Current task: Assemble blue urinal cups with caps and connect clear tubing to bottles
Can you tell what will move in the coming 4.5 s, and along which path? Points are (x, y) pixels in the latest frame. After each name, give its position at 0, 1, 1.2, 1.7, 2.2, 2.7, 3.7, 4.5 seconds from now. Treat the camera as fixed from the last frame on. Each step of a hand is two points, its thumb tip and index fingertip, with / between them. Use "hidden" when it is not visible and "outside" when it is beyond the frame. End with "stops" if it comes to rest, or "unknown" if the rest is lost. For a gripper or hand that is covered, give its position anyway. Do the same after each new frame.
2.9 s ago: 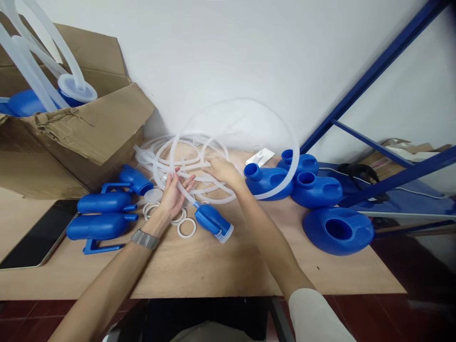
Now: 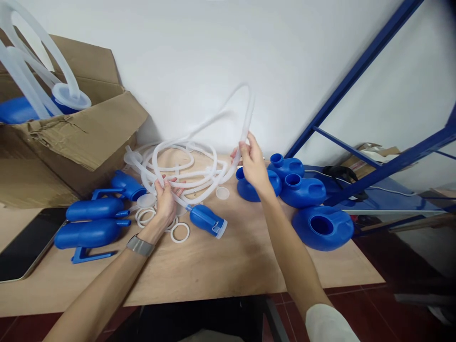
clear corrugated tube with cap: (239, 88) (192, 63) (166, 55) (161, 89) (200, 41) (242, 9) (206, 38) (265, 39)
blue urinal cup with clear cap: (207, 220) (215, 219) (217, 220) (219, 216) (218, 214) (217, 214) (225, 211) (221, 203)
left hand: (167, 178)/(165, 175) (178, 178)/(175, 176) (177, 178)/(173, 175) (177, 176)/(172, 171) (177, 177)/(172, 172) (175, 176)/(171, 172) (181, 175)/(178, 170) (178, 177)/(174, 174)
right hand: (238, 139)/(238, 128) (212, 129)/(210, 102) (206, 127)/(196, 103) (186, 163)/(170, 142) (230, 90)/(236, 64) (286, 104)/(273, 89) (213, 144)/(194, 134) (284, 89)/(279, 68)

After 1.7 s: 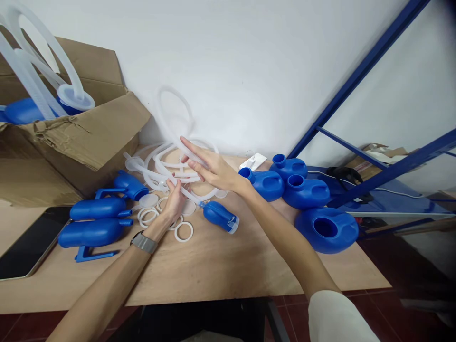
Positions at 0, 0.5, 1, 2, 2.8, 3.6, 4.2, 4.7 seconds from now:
clear corrugated tube with cap: (164, 89) (203, 41) (246, 9) (209, 38) (269, 39) (230, 67) (255, 85) (262, 119)
blue urinal cup with clear cap: (220, 217) (220, 215) (218, 215) (226, 212) (223, 204) (238, 214) (229, 217) (204, 232)
left hand: (179, 176)/(174, 172) (179, 177)/(174, 172) (177, 177)/(173, 172) (183, 175)/(180, 171) (180, 177)/(176, 174) (196, 180)/(192, 179) (189, 179)/(186, 180) (187, 182)/(176, 170)
right hand: (188, 163)/(172, 143) (233, 91)/(239, 65) (290, 105)/(277, 89) (215, 145)/(196, 135) (288, 90)/(283, 68) (220, 139)/(209, 112) (299, 125)/(296, 100) (289, 147)/(288, 132)

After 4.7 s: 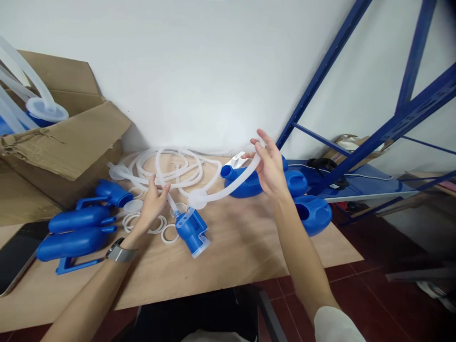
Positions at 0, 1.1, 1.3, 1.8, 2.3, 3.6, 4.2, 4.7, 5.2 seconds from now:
clear corrugated tube with cap: (232, 119) (234, 141) (223, 137) (175, 136) (165, 129) (152, 124) stops
blue urinal cup with clear cap: (192, 232) (208, 221) stops
blue urinal bottle: (244, 181) (244, 181) (244, 181) (244, 192) (246, 200) (246, 198) (242, 201) stops
left hand: (170, 184)/(159, 174) (216, 208)/(226, 201) (224, 201)/(226, 194) (221, 165)/(211, 166) (227, 185)/(219, 179) (224, 190)/(225, 176) (216, 188)/(214, 174) (221, 191)/(214, 168) (221, 192)/(212, 173)
right hand: (254, 142)/(255, 128) (235, 139)/(233, 132) (232, 162)/(238, 144) (229, 185)/(227, 174) (225, 193)/(227, 181) (235, 179)/(229, 180) (230, 182)/(226, 185) (232, 180)/(225, 184) (227, 183)/(228, 189)

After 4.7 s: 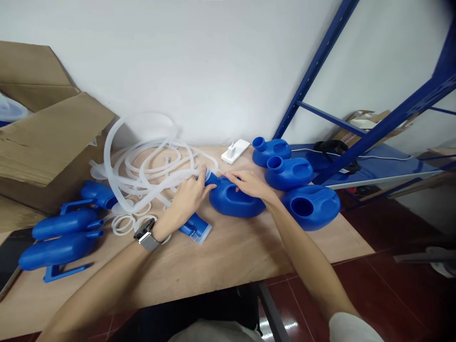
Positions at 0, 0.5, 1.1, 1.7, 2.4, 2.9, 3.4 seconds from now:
left hand: (213, 186)/(205, 161) (213, 187)/(203, 166) (215, 185)/(202, 169) (217, 176)/(205, 175) (213, 175)/(210, 177) (212, 177)/(214, 175) (188, 234)/(196, 216)
right hand: (225, 174)/(219, 177) (219, 177)/(222, 183) (221, 176)/(216, 172) (218, 180)/(217, 185) stops

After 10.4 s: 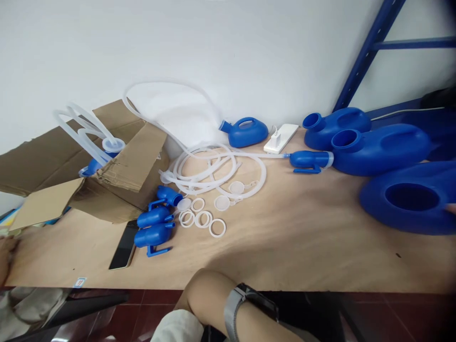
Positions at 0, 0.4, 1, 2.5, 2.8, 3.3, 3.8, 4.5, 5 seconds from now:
blue urinal bottle: hidden hidden (283, 210) (276, 211) (275, 213) (273, 211) (274, 211) (272, 211) (280, 208)
white plastic ring: (217, 227) (217, 227) (221, 225) (230, 201) (232, 202) (229, 203) (229, 202) (228, 202) (233, 200)
translucent round lid: (222, 202) (222, 202) (222, 202) (222, 202) (222, 202) (222, 202) (222, 202) (216, 204) (205, 199)

